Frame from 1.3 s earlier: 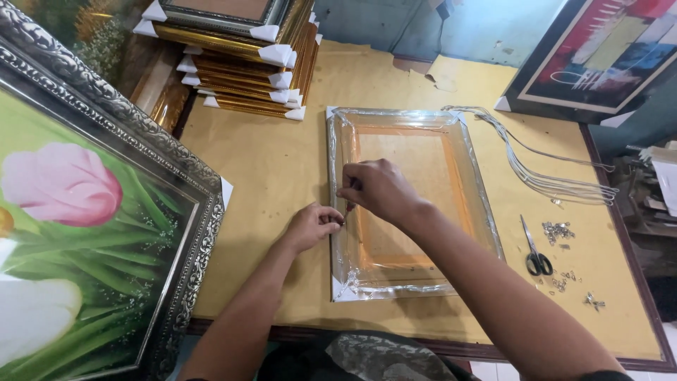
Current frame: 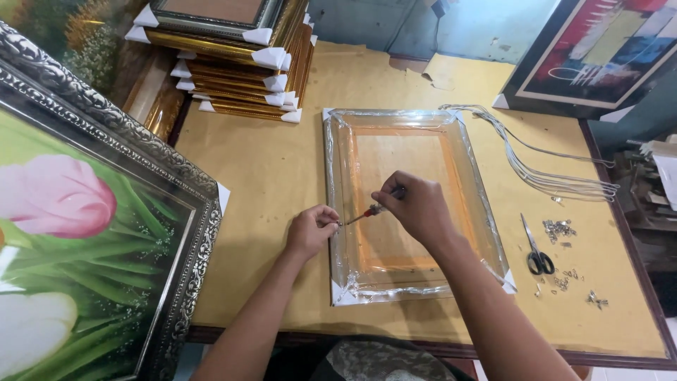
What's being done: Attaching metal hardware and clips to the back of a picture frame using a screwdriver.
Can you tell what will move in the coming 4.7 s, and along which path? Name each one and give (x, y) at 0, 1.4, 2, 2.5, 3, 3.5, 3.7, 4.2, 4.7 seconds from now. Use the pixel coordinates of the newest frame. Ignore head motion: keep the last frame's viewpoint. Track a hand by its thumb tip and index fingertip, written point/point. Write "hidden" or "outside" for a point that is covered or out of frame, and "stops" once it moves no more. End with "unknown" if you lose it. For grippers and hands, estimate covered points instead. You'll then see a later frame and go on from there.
screwdriver with clear and red handle: (374, 210) (363, 213) stops
right hand: (375, 200)/(382, 197) (359, 208)/(368, 204) (357, 213)/(366, 209) (357, 208)/(365, 205) (356, 210)/(366, 207) (358, 216)/(357, 207) (362, 218)/(358, 210) (374, 212)/(374, 202) (373, 220)/(365, 211)

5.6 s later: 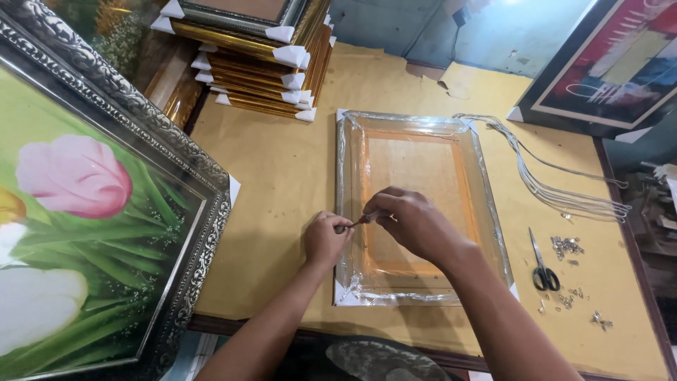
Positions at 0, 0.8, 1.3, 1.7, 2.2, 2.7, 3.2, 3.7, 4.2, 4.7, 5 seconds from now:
right hand: (377, 222)/(367, 216) (380, 219)/(365, 207) (377, 218)/(362, 209) (367, 223)/(356, 217) (371, 216)/(357, 205) (372, 217)/(362, 210) (374, 216)/(365, 211) (376, 219)/(367, 215) (380, 214)/(369, 207) (376, 219)/(365, 213) (374, 219)/(365, 213)

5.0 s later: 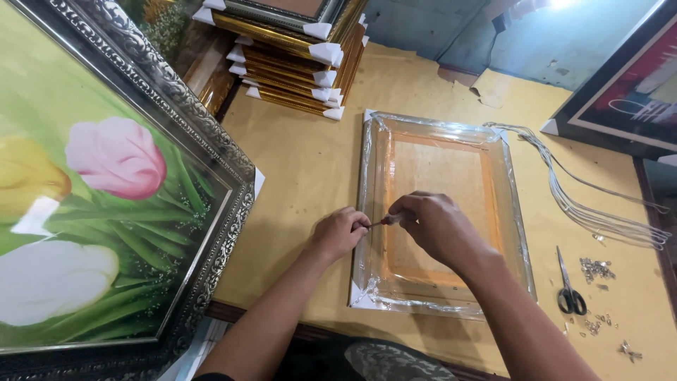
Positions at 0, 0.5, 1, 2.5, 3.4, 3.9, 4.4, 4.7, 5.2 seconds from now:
right hand: (401, 223)/(391, 216) (402, 224)/(391, 217) (400, 225)/(389, 220) (401, 217)/(399, 221) (405, 222)/(410, 226) (399, 220)/(405, 221) (420, 228)/(405, 223) (399, 207)/(413, 219) (401, 210)/(406, 219)

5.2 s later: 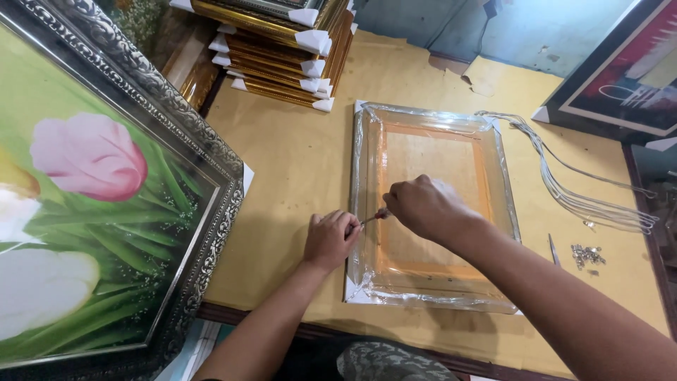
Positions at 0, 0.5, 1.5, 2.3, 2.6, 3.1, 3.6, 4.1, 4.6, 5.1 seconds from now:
right hand: (393, 203)/(398, 211) (404, 206)/(404, 203) (398, 199)/(402, 201) (398, 216)/(377, 213) (382, 203)/(388, 192) (386, 206)/(387, 183) (385, 209)/(384, 187) (402, 201)/(382, 197) (394, 205)/(386, 205) (398, 211)/(380, 196)

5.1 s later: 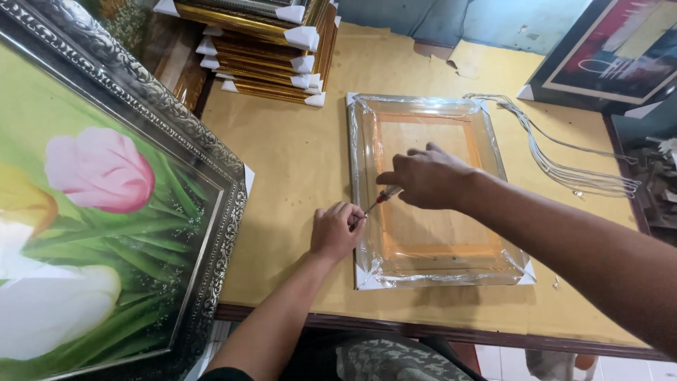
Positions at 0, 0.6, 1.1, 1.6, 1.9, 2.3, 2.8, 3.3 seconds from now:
screwdriver with clear and red handle: (384, 197) (383, 198) (383, 198) (393, 201) (394, 200) (381, 204) (372, 171) (370, 172)
left hand: (364, 221)/(359, 218) (365, 218)/(360, 219) (363, 221)/(361, 219) (365, 220)/(362, 219) (368, 217)/(362, 219) (378, 212)/(374, 210) (374, 204)/(370, 203) (373, 203)/(366, 207)
right hand: (404, 197)/(384, 184) (382, 188)/(384, 187) (382, 194)/(378, 195) (408, 199)/(396, 190) (407, 196)/(404, 193) (382, 186)/(386, 163) (435, 207)/(414, 204) (418, 200)/(409, 198)

